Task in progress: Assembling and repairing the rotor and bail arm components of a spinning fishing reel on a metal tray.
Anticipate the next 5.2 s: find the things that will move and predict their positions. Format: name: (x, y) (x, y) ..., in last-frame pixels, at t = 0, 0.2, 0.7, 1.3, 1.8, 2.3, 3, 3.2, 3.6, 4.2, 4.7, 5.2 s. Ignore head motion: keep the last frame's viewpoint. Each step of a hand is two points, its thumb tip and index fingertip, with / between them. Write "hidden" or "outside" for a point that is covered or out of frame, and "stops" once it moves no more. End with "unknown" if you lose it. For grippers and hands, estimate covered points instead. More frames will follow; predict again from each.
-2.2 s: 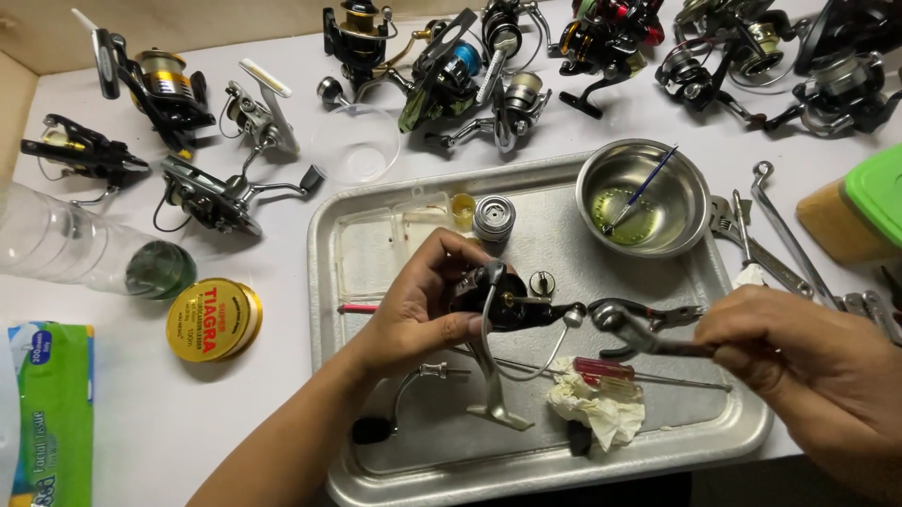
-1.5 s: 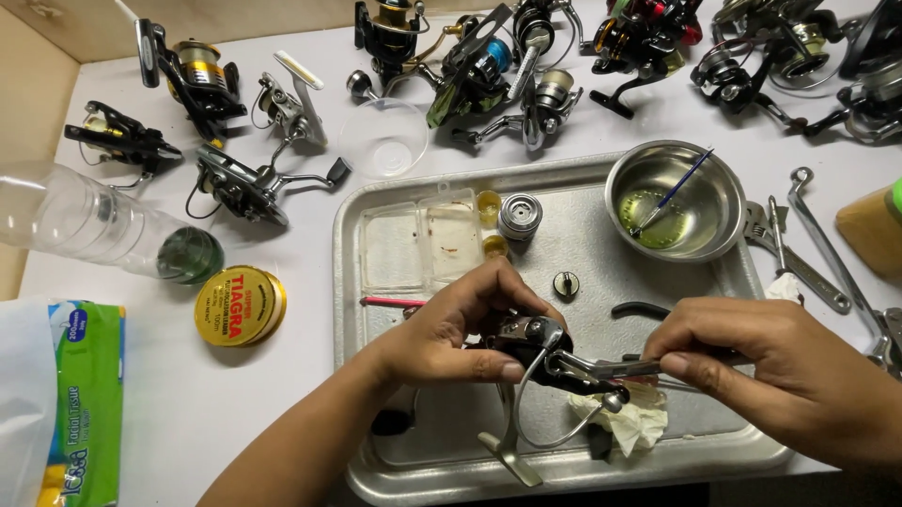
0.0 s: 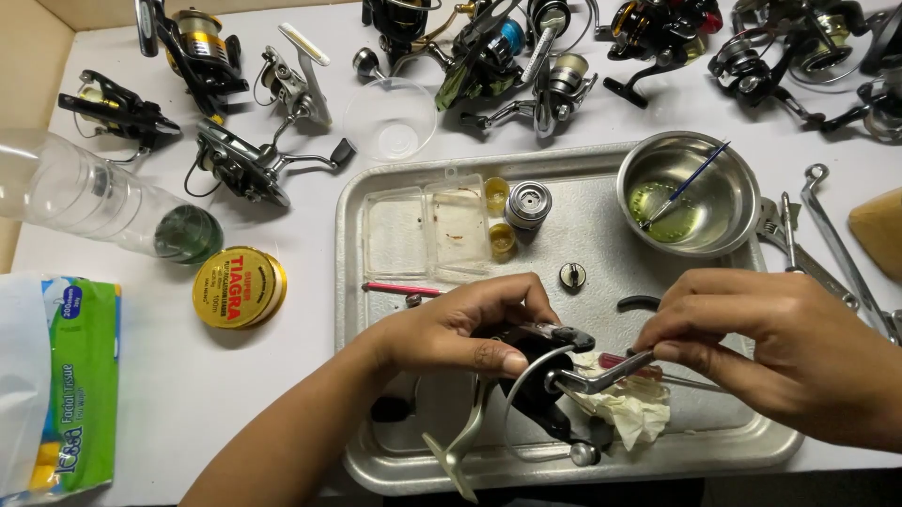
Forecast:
black and silver spinning reel with wire bail: (527, 369) (532, 378) (523, 344) (524, 331) (529, 325) (529, 331) (529, 330) (527, 341) (535, 390) (525, 337) (528, 325) (527, 353)
silver offset ring wrench: (669, 352) (676, 328) (676, 328) (658, 356) (666, 348) (658, 351) (652, 362) (655, 355) (655, 347) (660, 345) (651, 354) (652, 351)
left hand: (517, 363)/(543, 337) (529, 380)/(549, 353) (508, 332)/(529, 298) (505, 323)/(521, 283) (507, 317)/(521, 284) (509, 321)/(527, 286) (512, 335)/(525, 288) (512, 336)/(531, 301) (531, 390)/(542, 361) (510, 330)/(528, 293) (512, 334)/(524, 285) (517, 349)/(537, 313)
right hand: (661, 350)/(640, 354) (653, 343)/(635, 335) (667, 333)/(644, 329) (645, 351)/(630, 362) (664, 346)/(646, 347) (656, 349)/(642, 350) (645, 357)/(630, 365) (637, 356)/(625, 367) (635, 365)/(634, 352) (658, 348)/(646, 351) (647, 348)/(635, 351) (642, 352)/(632, 352)

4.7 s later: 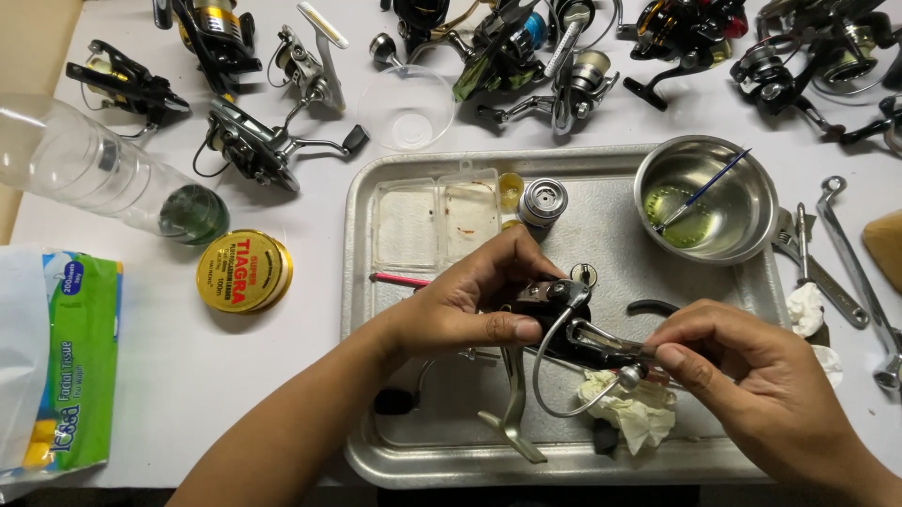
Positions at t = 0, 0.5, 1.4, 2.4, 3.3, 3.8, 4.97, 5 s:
black and silver spinning reel with wire bail: (547, 324) (545, 353) (533, 326) (535, 288) (528, 325) (528, 296) (521, 324) (520, 321)
silver offset ring wrench: (665, 359) (670, 357) (765, 321) (709, 312) (662, 317) (668, 288) (659, 295) (660, 294)
left hand: (531, 332)/(544, 283) (536, 348)/(556, 312) (524, 306)/(539, 281) (519, 280)/(526, 246) (516, 304)/(542, 286) (509, 281)/(530, 257) (519, 297)/(537, 287) (516, 292)/(536, 281)
right hand: (662, 353)/(649, 355) (659, 357)/(648, 357) (754, 341)/(719, 315) (707, 324)/(679, 304) (651, 334)/(629, 320) (670, 294)/(646, 280) (652, 305)/(634, 290) (655, 306)/(637, 286)

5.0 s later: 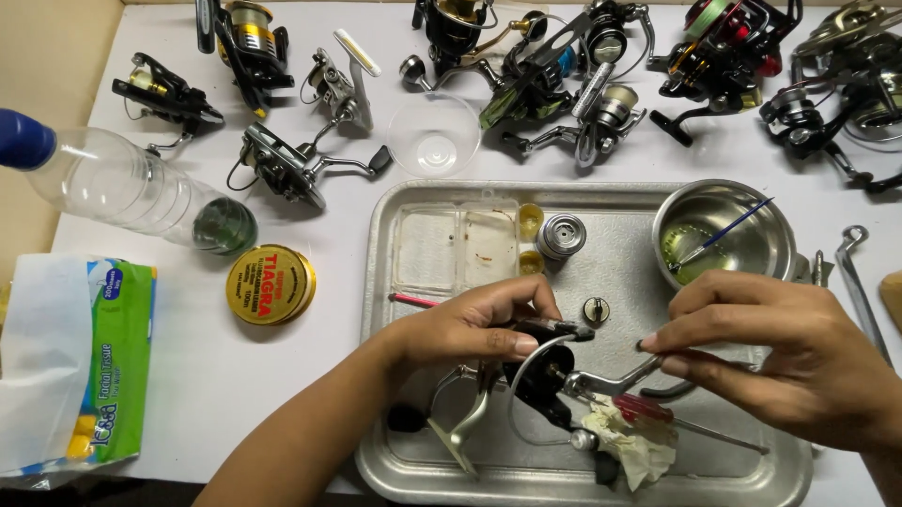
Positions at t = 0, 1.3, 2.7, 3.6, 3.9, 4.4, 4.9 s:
black and silver spinning reel with wire bail: (533, 372) (536, 347) (531, 361) (524, 385) (523, 391) (525, 397) (525, 403)
silver offset ring wrench: (669, 356) (664, 361) (654, 358) (649, 370) (646, 375) (647, 380) (648, 386)
left hand: (531, 346)/(550, 331) (527, 351)/(559, 318) (534, 322)/(566, 337) (537, 339)/(568, 359) (534, 347)/(564, 369) (539, 356)/(561, 377) (545, 366)/(558, 384)
right hand: (664, 367)/(647, 346) (643, 369)/(629, 355) (637, 368)/(635, 362) (633, 386)/(627, 365) (629, 391)/(634, 376) (625, 395)/(624, 376) (626, 399)/(627, 386)

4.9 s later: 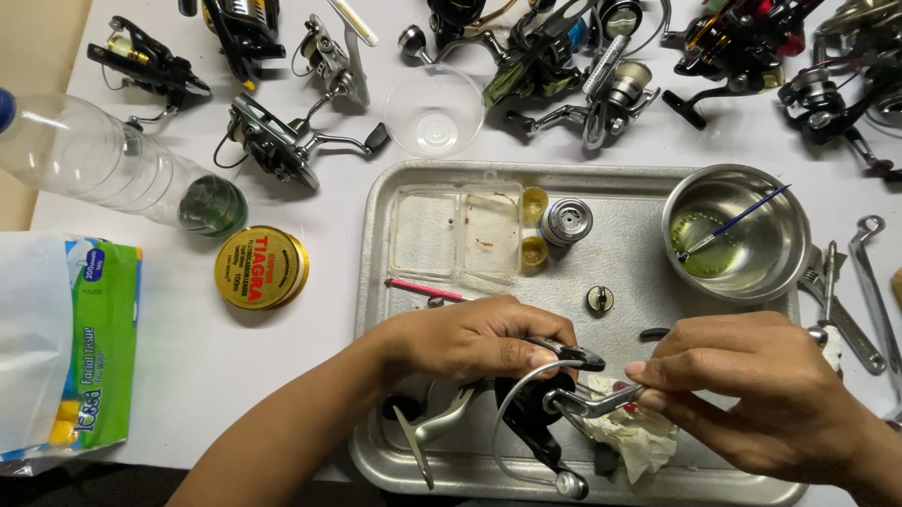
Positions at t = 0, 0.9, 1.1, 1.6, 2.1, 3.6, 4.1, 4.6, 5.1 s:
black and silver spinning reel with wire bail: (528, 399) (553, 409) (540, 369) (537, 293) (506, 250) (312, 150) (328, 163) (340, 165) (376, 180)
silver offset ring wrench: (660, 383) outside outside outside (863, 303) hidden hidden hidden hidden
left hand: (551, 361)/(563, 379) (574, 386)/(574, 387) (551, 342)/(575, 343) (523, 261)/(555, 254) (473, 216)/(514, 207) (268, 151)/(296, 130) (280, 148)/(309, 133) (296, 150)/(325, 131) (341, 177)/(368, 145)
right hand: (636, 397)/(638, 383) (736, 470)/(723, 452) outside/(883, 396) (873, 317)/(881, 294) (840, 309)/(852, 288) (434, 214)/(455, 214) (433, 198)/(452, 205) (434, 203)/(454, 206) (436, 200)/(439, 184)

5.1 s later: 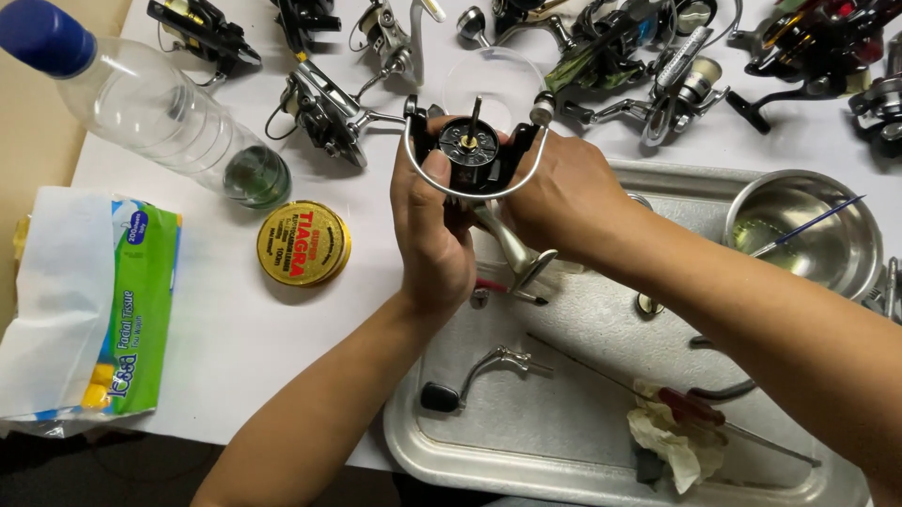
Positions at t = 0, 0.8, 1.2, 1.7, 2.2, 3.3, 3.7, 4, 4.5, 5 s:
black and silver spinning reel with wire bail: (471, 162) (461, 159) (385, 124) (383, 128) (376, 131) (626, 318) (633, 330) (633, 327) (631, 321) (621, 340)
clear plastic hinged parts box: (505, 251) (505, 251) (505, 251) (505, 247) (487, 240) (491, 217) stops
left hand: (439, 156)/(463, 125) (429, 151)/(454, 121) (337, 110)/(378, 97) (337, 106)/(375, 98) (331, 137)/(368, 97) (645, 343)/(648, 295) (646, 344)/(661, 308) (639, 343)/(658, 310) (643, 330)/(656, 305) (638, 361)/(657, 323)
right hand: (506, 191)/(509, 176) (503, 192)/(501, 182) (513, 178)/(514, 172) (472, 183)/(476, 198) (419, 172)/(421, 173) (788, 291)/(775, 275) (754, 333)/(724, 319) (731, 347)/(710, 333) (708, 323)/(681, 315) (677, 363)/(680, 343)

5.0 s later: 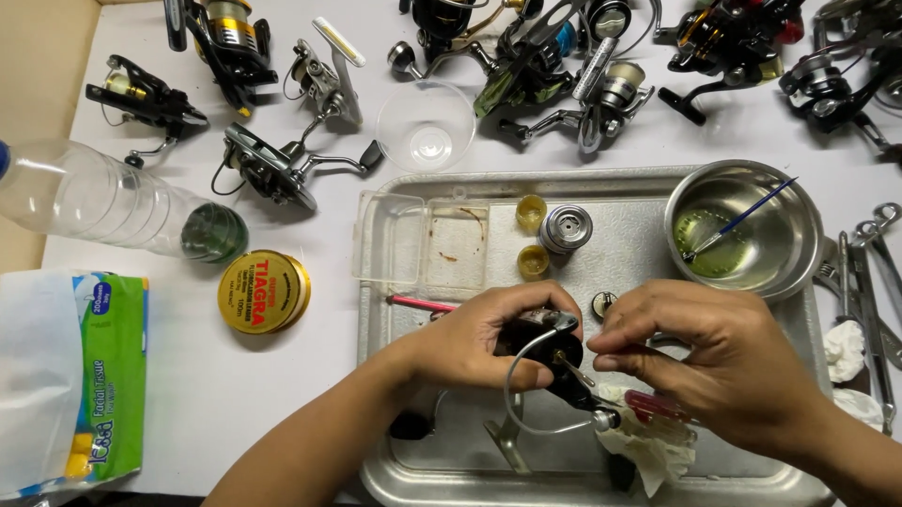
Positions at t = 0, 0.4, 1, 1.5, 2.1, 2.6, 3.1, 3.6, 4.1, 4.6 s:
black and silver spinning reel with wire bail: (540, 355) (540, 359) (541, 364) (544, 364) (545, 366) (548, 369) (549, 369) (549, 369) (549, 367) (535, 326)
left hand: (550, 376)/(577, 332) (549, 383)/(573, 336) (550, 387)/(575, 336) (550, 393)/(576, 340) (557, 392)/(578, 336) (557, 396)/(578, 342) (552, 396)/(580, 345) (553, 400)/(580, 346) (555, 393)/(576, 343) (554, 355)/(559, 300)
right hand: (597, 371)/(595, 351) (587, 380)/(590, 363) (582, 380)/(587, 365) (576, 373)/(584, 364) (577, 378)/(578, 365) (585, 376)/(594, 367) (595, 371)/(600, 366) (600, 370)/(602, 362) (599, 366)/(603, 361) (634, 326)/(627, 298)

